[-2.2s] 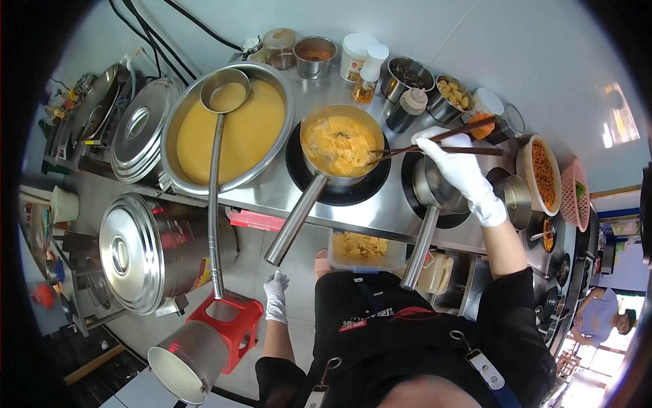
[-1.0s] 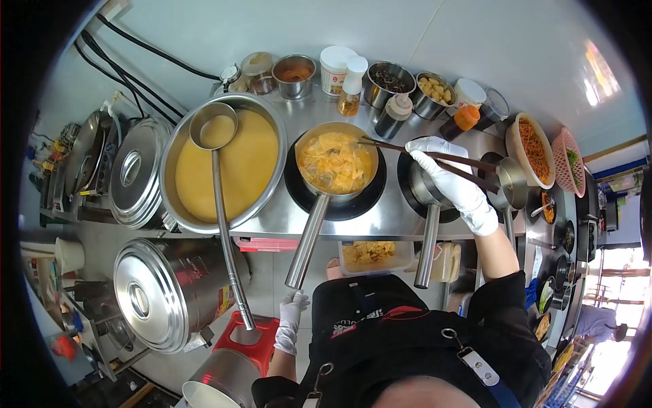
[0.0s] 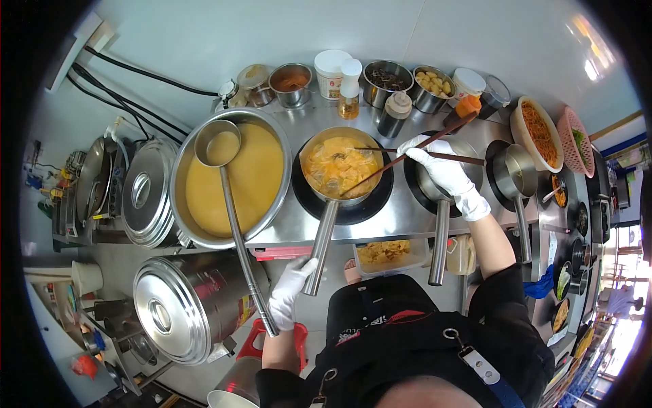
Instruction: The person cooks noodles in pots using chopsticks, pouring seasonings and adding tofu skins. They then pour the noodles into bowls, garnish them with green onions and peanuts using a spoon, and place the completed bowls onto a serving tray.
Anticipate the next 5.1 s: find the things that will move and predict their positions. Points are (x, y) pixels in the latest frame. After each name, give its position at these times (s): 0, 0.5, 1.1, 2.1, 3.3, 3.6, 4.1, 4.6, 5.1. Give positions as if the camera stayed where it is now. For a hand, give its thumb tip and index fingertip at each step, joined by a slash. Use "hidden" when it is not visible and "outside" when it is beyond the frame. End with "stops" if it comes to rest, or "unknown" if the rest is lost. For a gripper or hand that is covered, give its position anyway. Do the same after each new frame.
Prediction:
steel saucepan with long handle: (341, 166) (341, 170) (344, 172) (342, 172) (562, 276) (572, 296) (582, 272) (581, 260) (578, 263)
pair of long brown chopsticks: (416, 151) (420, 160) (431, 166) (423, 182) (568, 335) (565, 337) (577, 320) (577, 333) (582, 331)
left hand: (312, 259)/(317, 259) (349, 275)/(349, 268) (355, 274)/(355, 267) (355, 275)/(354, 268) (524, 358)/(523, 347) (540, 345)/(538, 338) (564, 298)/(563, 294) (569, 284)/(568, 280) (566, 290)/(566, 285)
right hand: (411, 152)/(407, 153) (415, 162)/(408, 159) (424, 164)/(419, 162) (418, 181)/(412, 179) (570, 333)/(571, 329) (566, 346)/(566, 340) (576, 334)/(576, 330) (578, 343)/(578, 339) (583, 328)/(584, 326)

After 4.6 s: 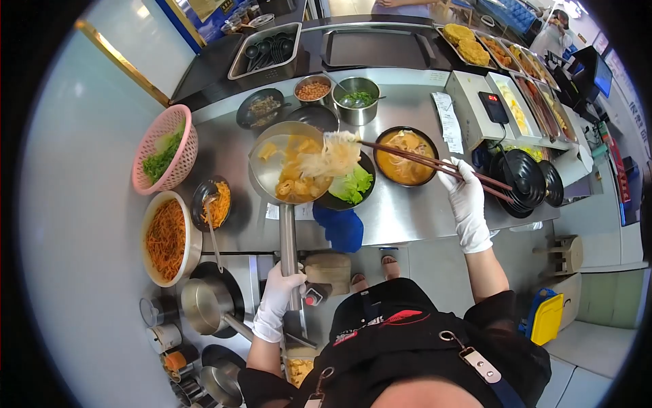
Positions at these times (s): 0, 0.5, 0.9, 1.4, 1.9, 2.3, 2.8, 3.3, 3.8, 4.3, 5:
steel saucepan with long handle: (292, 163) (304, 160) (314, 159) (315, 159) (311, 158) (309, 158) (308, 157) (306, 156) (312, 155) (315, 153) (320, 148)
pair of long brown chopsticks: (436, 165) (431, 174) (439, 170) (442, 169) (438, 168) (442, 162) (399, 150) (412, 157) (411, 148) (411, 156) (417, 161)
left hand: (303, 277)/(299, 269) (318, 273)/(311, 264) (325, 272)/(318, 262) (327, 271)/(318, 262) (321, 272)/(314, 263) (320, 273)/(312, 263) (319, 273)/(312, 263) (318, 272)/(310, 261) (322, 269)/(312, 260) (322, 269)/(313, 260) (312, 263)/(299, 252)
right hand: (462, 162)/(452, 158) (422, 174)/(419, 170) (427, 170)/(423, 167) (430, 169)/(426, 166) (426, 167)/(422, 163) (426, 163)/(423, 158) (391, 150)/(387, 144) (404, 158)/(401, 154) (405, 148)/(402, 144) (407, 156)/(402, 151) (415, 164)/(410, 159)

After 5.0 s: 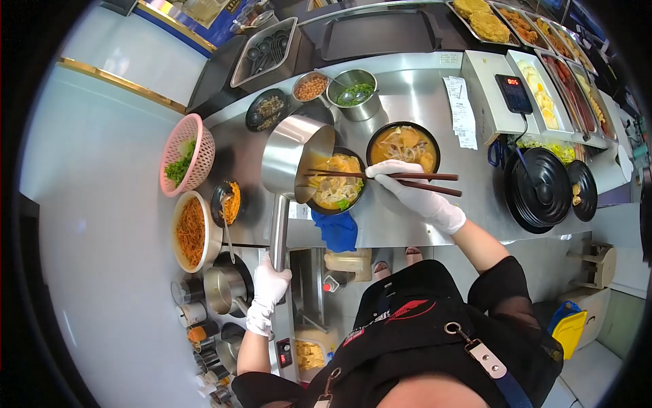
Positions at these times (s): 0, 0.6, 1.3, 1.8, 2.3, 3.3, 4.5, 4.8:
steel saucepan with long handle: (297, 159) (302, 156) (312, 166) (303, 170) (224, 220) outside hidden hidden
pair of long brown chopsticks: (381, 176) (394, 181) (381, 225) (406, 225) (400, 222) (228, 337) (210, 353) (208, 354)
left hand: (286, 269)/(277, 258) (283, 269)/(271, 255) (294, 282)/(284, 269) (295, 283)/(281, 272) (277, 329)/(273, 316) outside unknown
right hand: (378, 179)/(372, 175) (386, 182)/(381, 176) (389, 239)/(376, 233) (412, 236)/(402, 227) (396, 221)/(393, 220) (222, 337)/(218, 321) unknown

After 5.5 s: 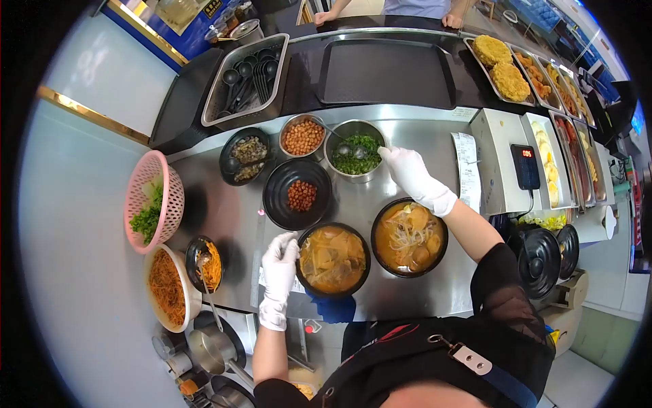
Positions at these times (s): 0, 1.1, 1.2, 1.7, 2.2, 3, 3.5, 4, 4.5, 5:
steel cup of chopped green onions: (356, 150) (356, 150) (356, 150) (364, 153) (366, 154) (365, 153) (365, 154) (369, 159) (374, 171) (377, 177)
small long-handled steel spoon: (372, 152) (300, 201) stops
small long-handled steel spoon: (335, 138) (350, 141) (351, 139) (371, 160) hidden hidden hidden (375, 166) (397, 172) (422, 211)
left hand: (295, 244)/(295, 236) (273, 194)/(272, 191) (304, 177)/(304, 175) (342, 163)/(337, 160) (341, 164)/(335, 159) (343, 165)/(338, 161) (343, 165)/(338, 162) (346, 170)/(342, 165) (346, 178)/(342, 173) (350, 186)/(346, 181)
right hand: (388, 160)/(384, 153) (330, 123)/(337, 122) (346, 123)/(352, 123) (376, 157)/(376, 158) (376, 162)/(375, 162) (370, 163)/(371, 161) (371, 162)/(371, 161) (381, 160)/(378, 164) (409, 165)/(401, 169) (452, 210)/(443, 211)

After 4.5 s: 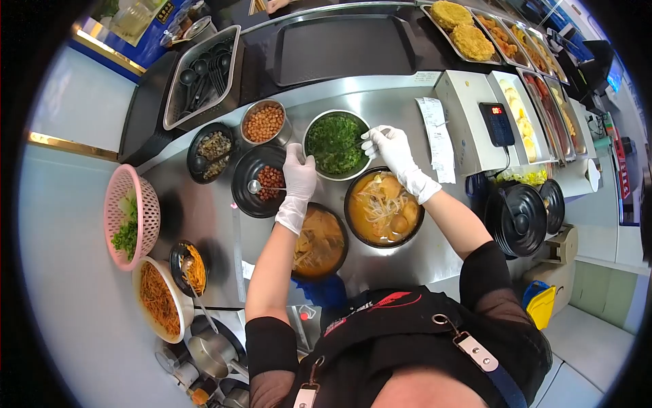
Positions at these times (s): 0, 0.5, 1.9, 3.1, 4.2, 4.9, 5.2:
steel cup of chopped green onions: (338, 145) (343, 153) (322, 168) (332, 125) stops
black bowl of red peanuts: (261, 182) (261, 182) (261, 182) (261, 182) (257, 192) (254, 198) (248, 199)
small long-handled steel spoon: (270, 188) (270, 188) (270, 188) (270, 188) (282, 188) (277, 206) (296, 208)
small long-handled steel spoon: (362, 143) (390, 176) (353, 166) (349, 122) stops
left hand: (311, 157)/(305, 151) (315, 163)/(311, 159) (295, 172)/(291, 168) (268, 156)/(265, 158) (243, 218)/(246, 215) (242, 224)/(244, 221) (237, 225)/(239, 223)
right hand: (372, 133)/(365, 138) (422, 173)/(413, 175) (369, 164)/(359, 167) (298, 164)/(299, 146) (291, 176)/(287, 180) (294, 184)/(288, 193) (321, 192)/(314, 198)

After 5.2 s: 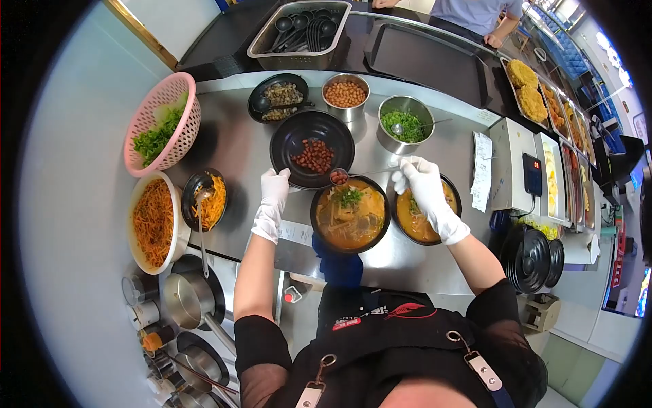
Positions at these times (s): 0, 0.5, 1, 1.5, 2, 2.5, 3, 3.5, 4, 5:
black bowl of red peanuts: (312, 150) (324, 147) (368, 149) (375, 148) (369, 144) (320, 146) (325, 143) stops
small long-handled steel spoon: (364, 172) (366, 145) (390, 167) (434, 175) (452, 173) (354, 147) (335, 140) stops
black plastic ladle spoon: (277, 106) (277, 106) (277, 106) (277, 106) (277, 106) (277, 106) (277, 106) (278, 104) (278, 92) (284, 104)
left hand: (288, 170)/(290, 170) (296, 165)/(298, 163) (341, 161)/(345, 157) (345, 159)/(350, 155) (342, 156)/(346, 154) (298, 164)/(301, 163) (305, 158)/(306, 163) (269, 124)/(266, 124) (269, 124)/(265, 121) (268, 122)/(269, 119)
right hand: (401, 164)/(391, 167) (388, 170)/(384, 159) (414, 162)/(406, 164) (471, 182)/(462, 182) (473, 207)/(470, 195) (378, 140)/(372, 141) (326, 103)/(323, 93) (298, 99)/(304, 97) (298, 89)/(299, 85) (299, 99)/(298, 103)

